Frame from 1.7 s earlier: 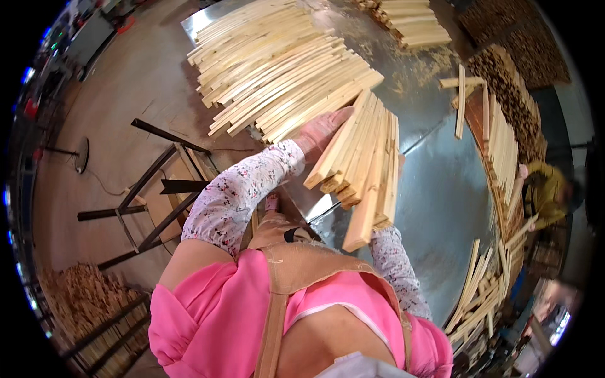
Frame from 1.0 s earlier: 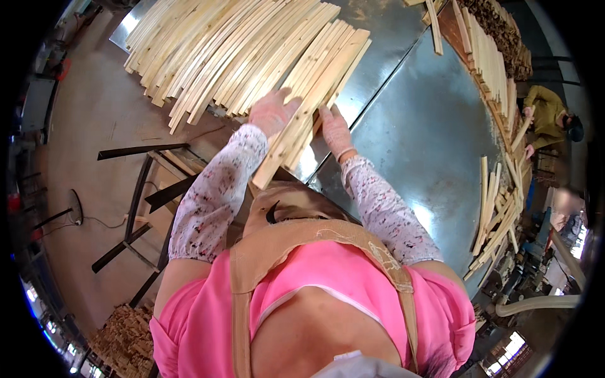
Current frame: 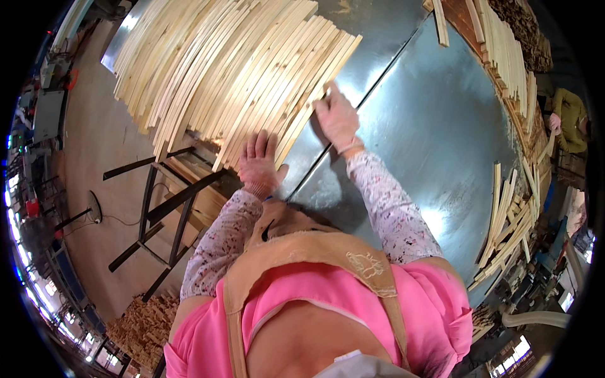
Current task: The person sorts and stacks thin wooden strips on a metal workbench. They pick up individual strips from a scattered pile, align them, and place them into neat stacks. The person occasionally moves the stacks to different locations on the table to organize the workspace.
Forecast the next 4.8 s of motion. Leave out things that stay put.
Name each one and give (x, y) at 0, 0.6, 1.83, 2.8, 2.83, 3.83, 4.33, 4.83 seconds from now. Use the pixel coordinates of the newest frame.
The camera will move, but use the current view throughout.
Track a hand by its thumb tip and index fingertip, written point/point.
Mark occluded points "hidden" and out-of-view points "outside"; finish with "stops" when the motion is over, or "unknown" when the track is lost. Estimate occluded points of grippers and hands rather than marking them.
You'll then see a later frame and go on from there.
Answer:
bundle of pale wooden strips: (291, 90) (295, 90) (226, 72) stops
wide batch of wooden strips: (208, 71) (208, 71) (208, 71) (190, 55) (189, 53) (142, 42) outside (54, 147)
left hand: (286, 165)/(274, 133) (281, 152)/(270, 133) (187, 52)/(177, 40) (173, 44)/(168, 32) (175, 44)/(170, 30) unknown
right hand: (320, 98)/(331, 84) (359, 28)/(365, 18) (383, 27)/(382, 19) (207, 70)/(253, 52) (207, 69)/(253, 50) outside outside (67, 116)/(67, 106)

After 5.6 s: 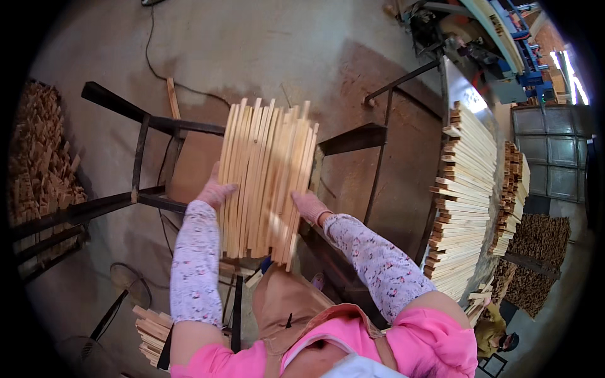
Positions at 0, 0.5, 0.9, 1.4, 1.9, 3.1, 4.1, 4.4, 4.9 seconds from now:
wide batch of wooden strips: (268, 180) (277, 172) (272, 180) (308, 206) stops
left hand: (235, 184)/(226, 165) (237, 184)/(216, 168) (236, 179)/(210, 164) (294, 267)/(288, 255) (389, 341)/(387, 335) outside (380, 377)/outside outside outside
right hand: (289, 193)/(296, 187) (300, 201)/(306, 206) (347, 289)/(342, 280) (369, 362)/(367, 354) (366, 374)/(362, 369) outside outside outside outside

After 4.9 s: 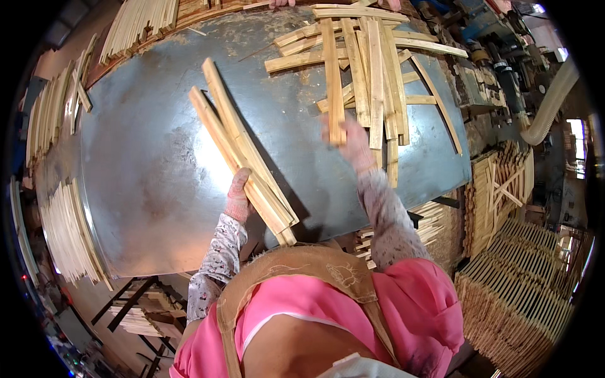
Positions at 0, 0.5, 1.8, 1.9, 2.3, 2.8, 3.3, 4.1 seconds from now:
small stack of wooden strips: (246, 151) (275, 146) (234, 175) (234, 175) (234, 175) (234, 175) (234, 175) (228, 151)
tan wooden strip: (333, 83) (306, 125) hidden hidden hidden hidden hidden hidden
brownish wooden strip: hidden hidden (214, 184) (214, 184) (166, 185) (101, 152) hidden hidden
orange-brown wooden strip: hidden hidden (337, 82) (337, 82) (338, 62) (357, 65) (362, 73) (239, 169)
left hand: (245, 171)/(253, 168) (273, 163)/(292, 161) (207, 204)/(214, 197) (205, 203)/(212, 196) (174, 220)/(177, 220) (106, 182)/(105, 183) (162, 163)/(148, 155) (256, 198)/(229, 176)
right hand: (339, 123)/(330, 111) (336, 155)/(343, 136) (263, 214)/(264, 194) (276, 203)/(279, 184) (366, 139)/(380, 129) (372, 135)/(392, 116) (374, 142)/(390, 120) (346, 125)/(356, 108)

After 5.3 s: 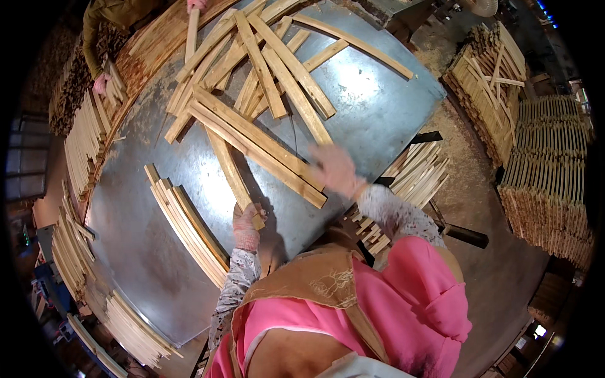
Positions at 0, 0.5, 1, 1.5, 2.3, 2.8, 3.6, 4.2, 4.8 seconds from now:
orange-brown wooden strip: (202, 227) (202, 227) (202, 227) (202, 227) (202, 227) (202, 227) (202, 227) (232, 233) (240, 204)
curved wooden strip: (230, 170) (173, 182) (200, 160) (190, 174) (187, 173) (201, 159) (197, 195) (166, 274) (166, 278)
tan wooden strip: (261, 64) (261, 64) (250, 52) (249, 6) hidden hidden hidden hidden hidden
whitish wooden strip: outside outside outside outside (302, 1) (231, 162) (204, 201) (174, 272) (173, 278)
left hand: (251, 204)/(249, 198) (216, 219)/(211, 216) (239, 214)/(233, 211) (231, 222)/(226, 219) (227, 224)/(225, 220) (243, 209)/(225, 198) (253, 257)/(221, 242) (207, 300)/(191, 302) (232, 261)/(205, 258)
right hand: (312, 162)/(313, 140) (317, 102)/(323, 89) (263, 108)/(279, 82) (269, 54)/(277, 32) (293, 8)/outside (191, 91)/(194, 97) (195, 201)/(200, 198) (230, 225)/(233, 228) (272, 237)/(272, 231)

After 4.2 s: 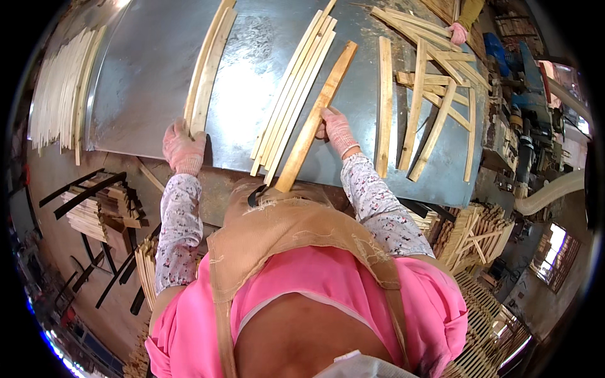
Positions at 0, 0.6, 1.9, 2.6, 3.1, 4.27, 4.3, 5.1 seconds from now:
small stack of wooden strips: (295, 94) (299, 73) (271, 68) (286, 83) stops
orange-brown wooden strip: (317, 115) (353, 110) hidden hidden hidden hidden hidden hidden
curved wooden strip: (201, 66) (200, 68) (200, 68) (200, 68) (197, 59) (188, 75) stops
knotty wooden strip: (385, 106) (385, 106) (385, 106) (321, 104) hidden hidden hidden hidden
knotty wooden strip: (416, 104) (416, 104) (416, 104) (416, 104) (375, 103) hidden hidden hidden
curved wooden strip: (436, 130) (436, 130) (436, 130) (436, 130) (436, 130) (442, 131) (451, 132) (467, 142)
thin curved wooden strip: (471, 134) (471, 134) (471, 134) (471, 134) (471, 134) (471, 134) (471, 134) (469, 148)
small bunch of wooden strips: hidden hidden hidden (432, 84) (432, 84) (432, 84) (432, 84) (424, 103)
left hand: (202, 134)/(180, 118) (285, 132)/(265, 101) (265, 129)/(244, 96) (321, 111)/(314, 80) (201, 118)/(176, 105) (284, 78)/(273, 56) (314, 79)/(309, 55) (399, 129)/(390, 113)
right hand: (321, 109)/(320, 114) (342, 155)/(340, 152) (414, 216)/(415, 216) (392, 133)/(399, 111) (369, 126)/(381, 116) (413, 159)/(423, 159) (420, 159)/(430, 159) (451, 157)/(457, 155)

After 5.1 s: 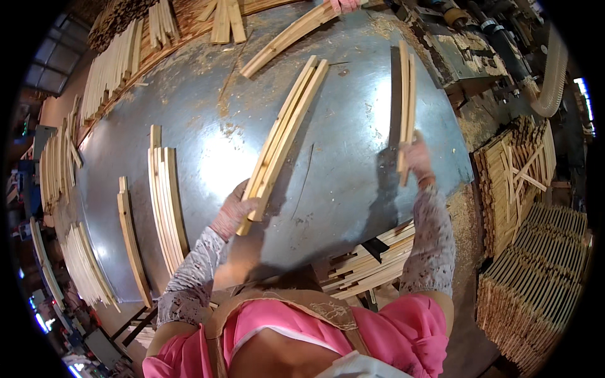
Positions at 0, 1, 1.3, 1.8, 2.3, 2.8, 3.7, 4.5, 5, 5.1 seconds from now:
curved wooden strip: (130, 241) (130, 241) (130, 241) (130, 241) (138, 245) (139, 241) (133, 262) (144, 248) (135, 238) (143, 254)
small bunch of wooden strips: (284, 137) (245, 210) (236, 218) (242, 203) (245, 202) (241, 209) (239, 207) (227, 212) stops
knotty wooden strip: hidden (231, 231) (215, 243) (149, 245) (144, 247) (146, 241) (139, 260) (152, 251) (141, 236) (149, 252)
tan wooden strip: hidden hidden hidden (227, 213) (231, 211) (228, 218) (154, 229) (415, 269) hidden hidden
left hand: (261, 203)/(259, 182) (241, 273)/(244, 262) (229, 272)/(230, 263) (160, 276)/(155, 270) (151, 274)/(143, 265) (170, 276)/(148, 261) (150, 268)/(139, 254) (152, 248)/(127, 245) (162, 269)/(146, 266) (161, 273)/(155, 268)
right hand: (398, 143)/(407, 131) (245, 246)/(245, 233) (237, 247)/(236, 238) (241, 242)/(242, 235) (244, 240)/(246, 233) (243, 245)/(242, 239) (245, 253)/(259, 229) (365, 282)/(367, 280) (360, 255)/(363, 245) (359, 259)/(361, 269)

